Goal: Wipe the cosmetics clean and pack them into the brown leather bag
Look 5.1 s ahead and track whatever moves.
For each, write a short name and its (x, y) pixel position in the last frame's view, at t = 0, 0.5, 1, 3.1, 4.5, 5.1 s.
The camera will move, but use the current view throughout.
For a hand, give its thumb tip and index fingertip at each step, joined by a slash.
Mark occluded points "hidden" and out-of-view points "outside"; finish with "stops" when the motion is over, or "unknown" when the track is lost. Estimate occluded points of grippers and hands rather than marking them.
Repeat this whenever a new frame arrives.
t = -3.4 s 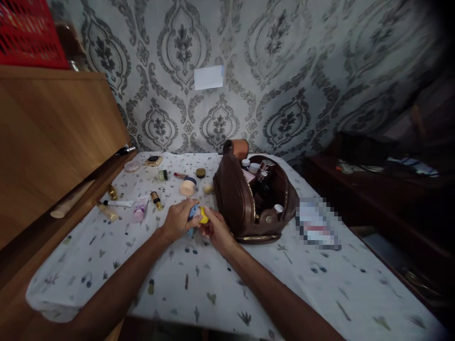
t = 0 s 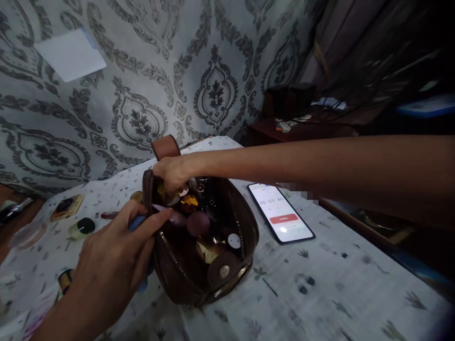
blue cleaning cloth: (139, 227) (136, 227) (137, 227) outside outside (91, 339)
slim white tube with black cap: (7, 326) (7, 326) (7, 326) (7, 326) (136, 255) (141, 286)
brown leather bag: (203, 234) (201, 231) (201, 233) hidden (187, 236) (187, 236)
left hand: (150, 232)/(170, 212) (150, 234)/(169, 214) (149, 231)/(168, 214) outside/(91, 323) (94, 309)/(101, 278) (87, 296)/(89, 279)

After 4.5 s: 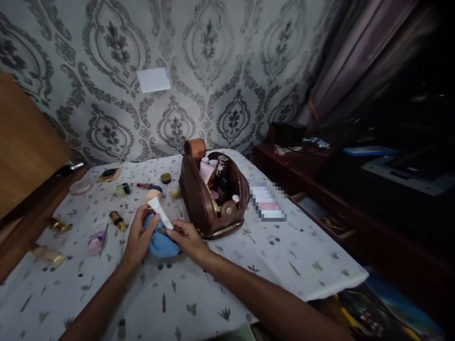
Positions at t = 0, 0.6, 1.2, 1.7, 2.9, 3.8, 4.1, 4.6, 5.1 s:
blue cleaning cloth: (161, 241) (146, 237) (131, 220) (142, 239) (140, 227) (151, 251) (141, 248) (163, 221) (200, 228)
slim white tube with black cap: (161, 214) (160, 237) (160, 229) (162, 228) (162, 230) (158, 219) (152, 231) (215, 195) (225, 184)
left hand: (158, 214)/(155, 207) (148, 213)/(145, 208) (133, 216)/(140, 208) (142, 214)/(145, 218) (148, 218)/(147, 230) (161, 223)/(158, 225) (138, 211)/(140, 216) (174, 209)/(181, 203) (198, 216)/(213, 202)
right hand: (163, 230)/(164, 232) (159, 246)/(160, 246) (161, 234)/(168, 232) (159, 234)/(168, 232) (159, 237)/(163, 232) (155, 238)/(163, 239) (153, 243)/(162, 242) (245, 200)/(248, 193) (249, 172)/(243, 170)

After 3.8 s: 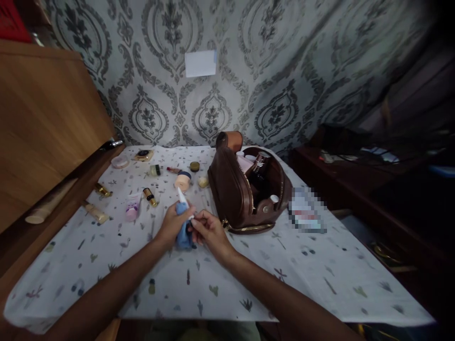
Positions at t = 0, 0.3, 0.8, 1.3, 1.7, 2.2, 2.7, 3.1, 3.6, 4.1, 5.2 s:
blue cleaning cloth: (183, 230) (176, 226) (205, 205) (240, 220) (241, 219) (241, 219) (244, 202) (253, 189) (244, 203) (241, 204) (239, 205)
slim white tube with black cap: (186, 204) (183, 212) (279, 185) (294, 173) (274, 168) (256, 174) (286, 156) (264, 159) (300, 157) hidden hidden
brown leather bag: (249, 188) (249, 188) (249, 188) (249, 188) (249, 188) (249, 188) (249, 188) (249, 188) (249, 188) (249, 188) (263, 182)
left hand: (196, 207)/(191, 209) (178, 192)/(176, 197) (216, 196)/(222, 192) (235, 208)/(255, 198) (236, 207)/(255, 198) (235, 206)/(255, 198) (248, 195)/(256, 183) (257, 164)/(253, 167) (251, 195)/(257, 184) (242, 197)/(258, 184) (242, 197)/(253, 184)
right hand: (190, 219)/(194, 223) (188, 224)/(195, 225) (306, 202)/(315, 195) (309, 173)/(301, 170) (279, 167)/(271, 160) (258, 171)/(253, 171) (292, 146)/(289, 142) (285, 169)/(276, 139) (298, 160)/(300, 156) (246, 179)/(243, 183) (277, 186)/(271, 191)

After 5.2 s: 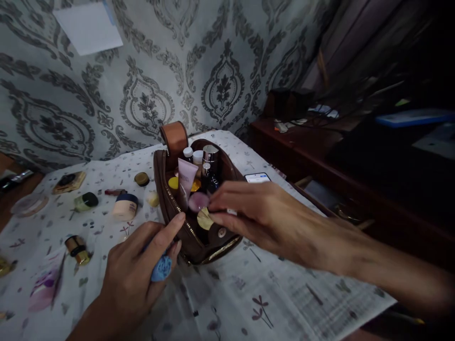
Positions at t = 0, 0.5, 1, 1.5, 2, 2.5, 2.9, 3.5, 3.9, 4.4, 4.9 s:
blue cleaning cloth: (161, 268) (160, 264) (160, 265) (159, 265) (156, 267) (138, 329) (106, 301) (99, 266) (97, 313) (117, 278) (107, 322)
small round pale yellow jar: hidden hidden hidden hidden hidden (123, 246) (123, 246) (118, 256) (123, 269) (123, 275) (124, 282)
left hand: (172, 242)/(183, 214) (172, 240)/(183, 215) (171, 243)/(183, 212) (169, 245)/(182, 214) (166, 248)/(176, 215) (138, 309)/(151, 289) (97, 303)/(115, 277) (112, 259)/(117, 251) (104, 258)/(110, 278) (123, 273)/(131, 251) (114, 265)/(128, 267)
right hand: (212, 215)/(210, 220) (246, 252)/(229, 253) (236, 247)/(226, 240) (234, 241)/(228, 229) (231, 239)/(226, 227) (215, 307)/(197, 301) (145, 332)/(144, 335) (127, 278)/(131, 245) (109, 297)/(122, 266) (121, 290)/(119, 268) (131, 288)/(116, 279)

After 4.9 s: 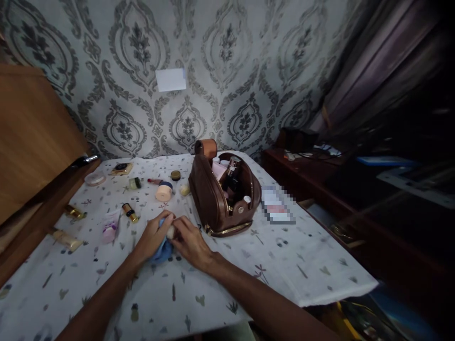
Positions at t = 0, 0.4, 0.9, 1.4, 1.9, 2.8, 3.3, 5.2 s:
blue cleaning cloth: (163, 248) (164, 246) (161, 238) (155, 231) (148, 222) (160, 225) (149, 231) hidden
small round pale yellow jar: (171, 231) (173, 226) (176, 222) (175, 218) stops
gold and black cosmetic bottle: (130, 212) (130, 212) (130, 212) (131, 205) (163, 220) (171, 234) (168, 232) hidden
left hand: (172, 215)/(174, 223) (172, 215)/(172, 220) (158, 219)/(164, 210) (135, 216)/(134, 209) (157, 216)/(159, 219) (167, 220)/(166, 227) (157, 217)/(161, 218) unknown
right hand: (172, 239)/(166, 228) (172, 234)/(169, 221) (175, 228)/(175, 218) (178, 225)/(172, 213) (170, 232)/(164, 215) (169, 241)/(165, 233) (171, 224)/(167, 238) unknown

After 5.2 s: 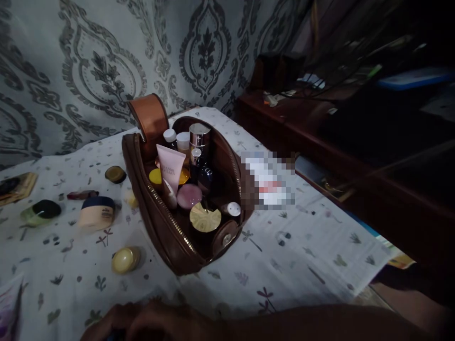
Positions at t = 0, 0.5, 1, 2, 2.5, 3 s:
blue cleaning cloth: hidden hidden outside (129, 337) outside (134, 332)
gold and black cosmetic bottle: hidden hidden outside hidden hidden (187, 219)

